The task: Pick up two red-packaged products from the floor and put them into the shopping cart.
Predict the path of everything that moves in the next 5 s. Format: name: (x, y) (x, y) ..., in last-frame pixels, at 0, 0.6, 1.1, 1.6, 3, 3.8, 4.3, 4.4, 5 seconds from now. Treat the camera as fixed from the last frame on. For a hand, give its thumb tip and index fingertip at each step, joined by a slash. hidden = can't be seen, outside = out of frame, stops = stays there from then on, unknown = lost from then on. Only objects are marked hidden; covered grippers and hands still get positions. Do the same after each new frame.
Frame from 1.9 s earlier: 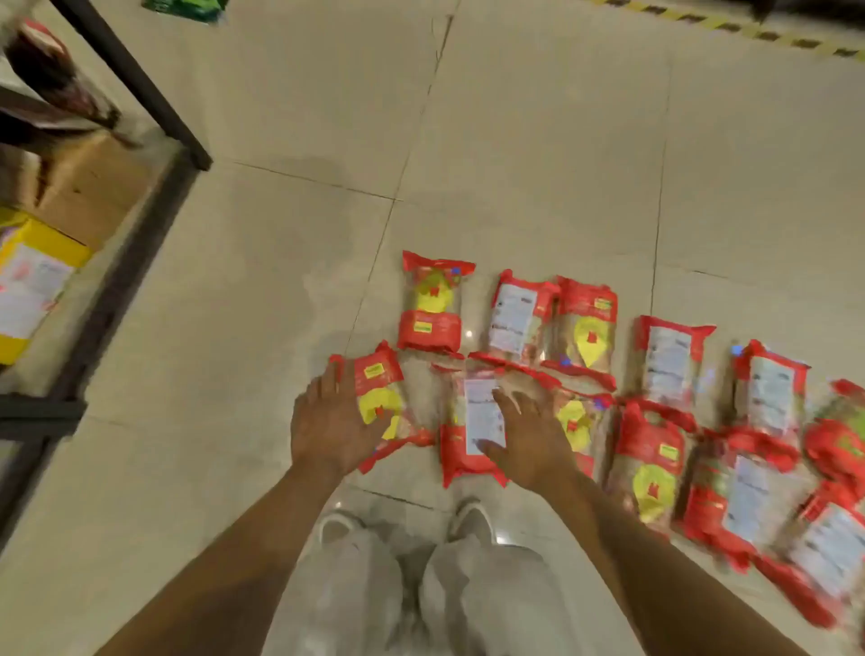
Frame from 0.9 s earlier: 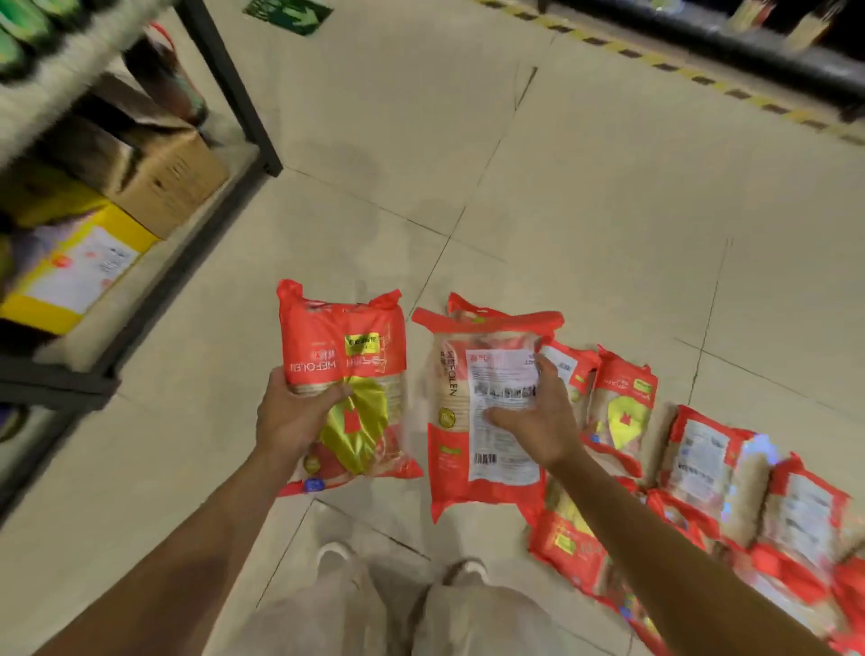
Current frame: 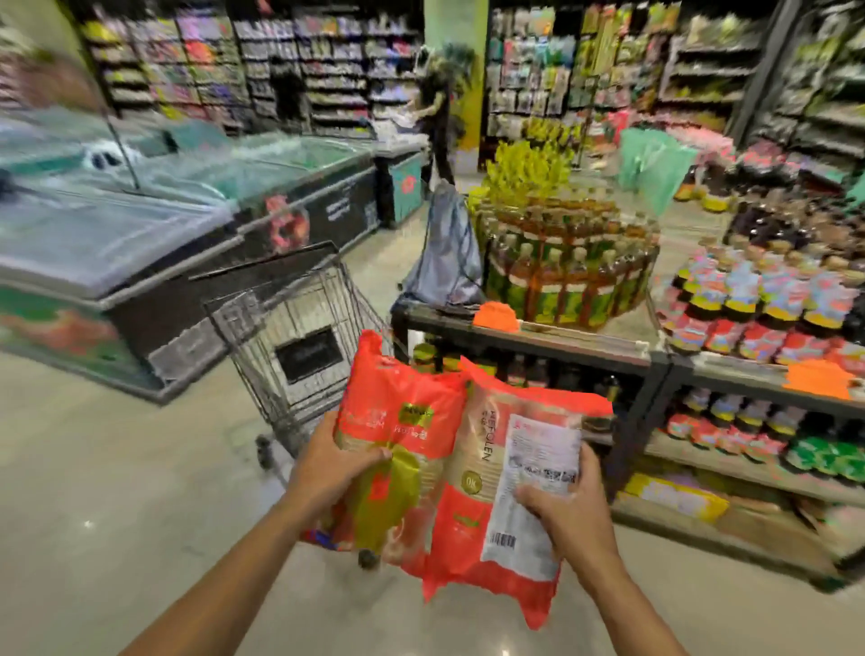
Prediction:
red noodle packet with gold emblem: (389, 457) (190, 378) (265, 314) (340, 367) hidden hidden hidden hidden hidden
red noodle packet with white label: (511, 487) (298, 402) (317, 363) (352, 407) hidden hidden hidden hidden hidden
left hand: (396, 452)/(365, 416) (189, 369)/(178, 356) (267, 304)/(263, 301) (345, 359)/(339, 360) (314, 367)/(366, 346) (555, 649)/(639, 626) outside outside outside
right hand: (516, 500)/(550, 443) (292, 389)/(325, 354) (320, 349)/(342, 337) (355, 392)/(376, 398) (298, 398)/(335, 415) outside outside outside outside

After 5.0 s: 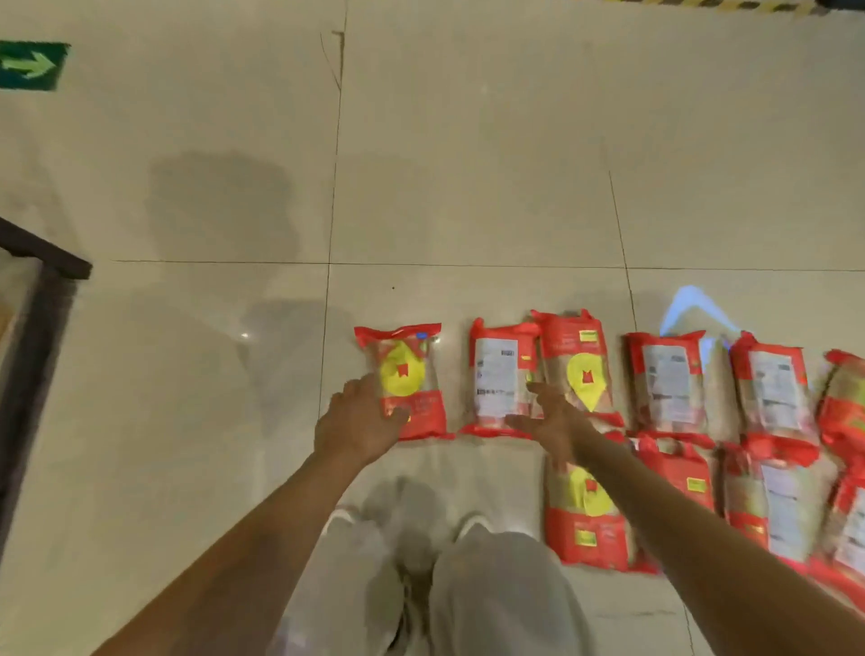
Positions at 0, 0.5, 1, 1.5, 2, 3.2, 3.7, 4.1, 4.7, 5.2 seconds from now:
red noodle packet with gold emblem: (404, 381) (411, 384) (132, 214) hidden hidden hidden hidden hidden hidden hidden
red noodle packet with white label: (501, 377) (494, 376) (499, 211) hidden hidden hidden hidden hidden hidden hidden
left hand: (408, 403)/(374, 376) (416, 389)/(390, 391) (126, 248)/(41, 222) unknown
right hand: (508, 425)/(533, 391) (488, 393)/(502, 386) (518, 250)/(576, 170) unknown

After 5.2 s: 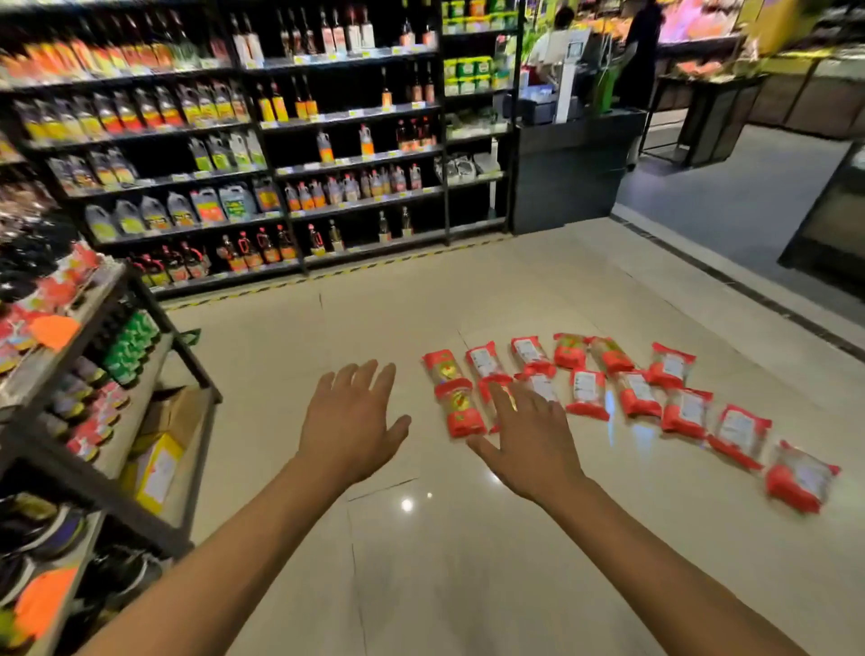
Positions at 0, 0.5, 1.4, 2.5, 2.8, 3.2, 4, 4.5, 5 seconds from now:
red noodle packet with gold emblem: (461, 408) (461, 408) (461, 408) (423, 295) (378, 233) (362, 317) outside outside outside
red noodle packet with gold emblem: (497, 398) (497, 398) (497, 398) (463, 279) (419, 211) (359, 282) outside outside outside
left hand: (410, 410)/(390, 358) (440, 312)/(423, 300) (464, 352)/(450, 348) (421, 296)/(408, 296) (377, 234)/(359, 232) (370, 303)/(338, 333) outside unknown
right hand: (467, 431)/(492, 379) (485, 313)/(501, 289) (498, 354)/(506, 350) (465, 282)/(472, 272) (422, 208)/(420, 201) (363, 274)/(338, 252) outside outside outside

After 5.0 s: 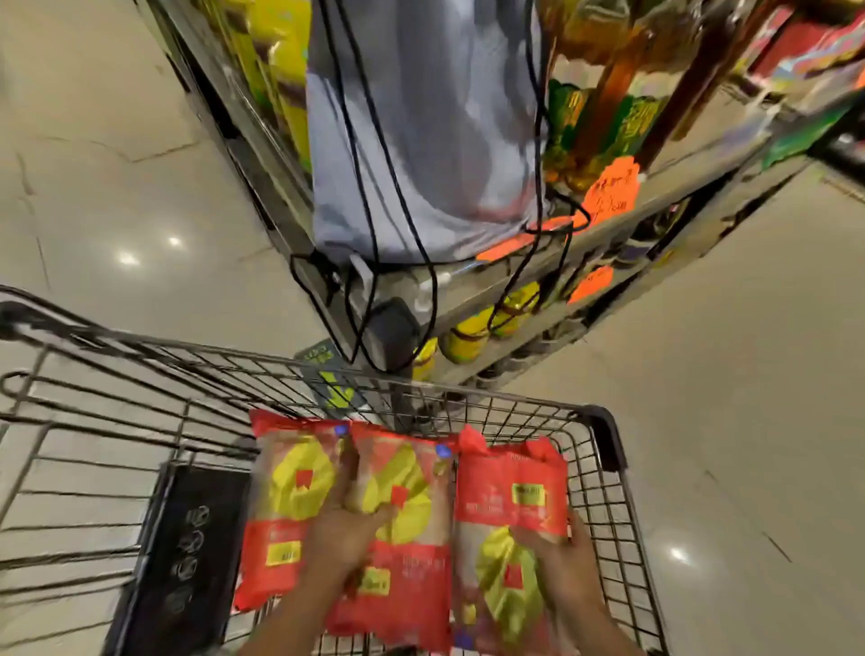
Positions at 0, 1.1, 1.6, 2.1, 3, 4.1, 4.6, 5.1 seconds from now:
red noodle packet with gold emblem: (510, 544) hidden hidden hidden hidden hidden (537, 509) (537, 509)

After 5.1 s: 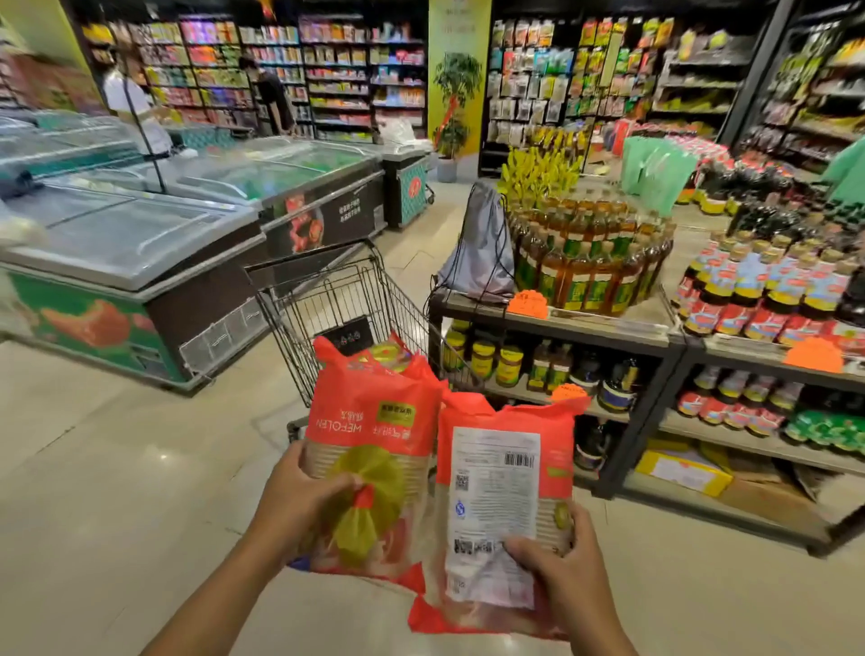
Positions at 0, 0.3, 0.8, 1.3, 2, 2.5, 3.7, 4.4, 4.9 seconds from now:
red noodle packet with gold emblem: (365, 467) (316, 380) (338, 301) (371, 336) (382, 344) stops
red noodle packet with white label: (500, 514) (421, 406) (395, 339) (396, 367) stops
left hand: (370, 489)/(345, 448) (318, 384)/(298, 366) (337, 295)/(325, 290) (371, 325)/(366, 331) (405, 306)/(425, 300) (345, 417)/(403, 404) unknown
right hand: (503, 556)/(537, 504) (419, 425)/(446, 399) (390, 334)/(418, 343) (388, 362)/(407, 370) (409, 318)/(437, 327) (311, 451)/(333, 528) unknown

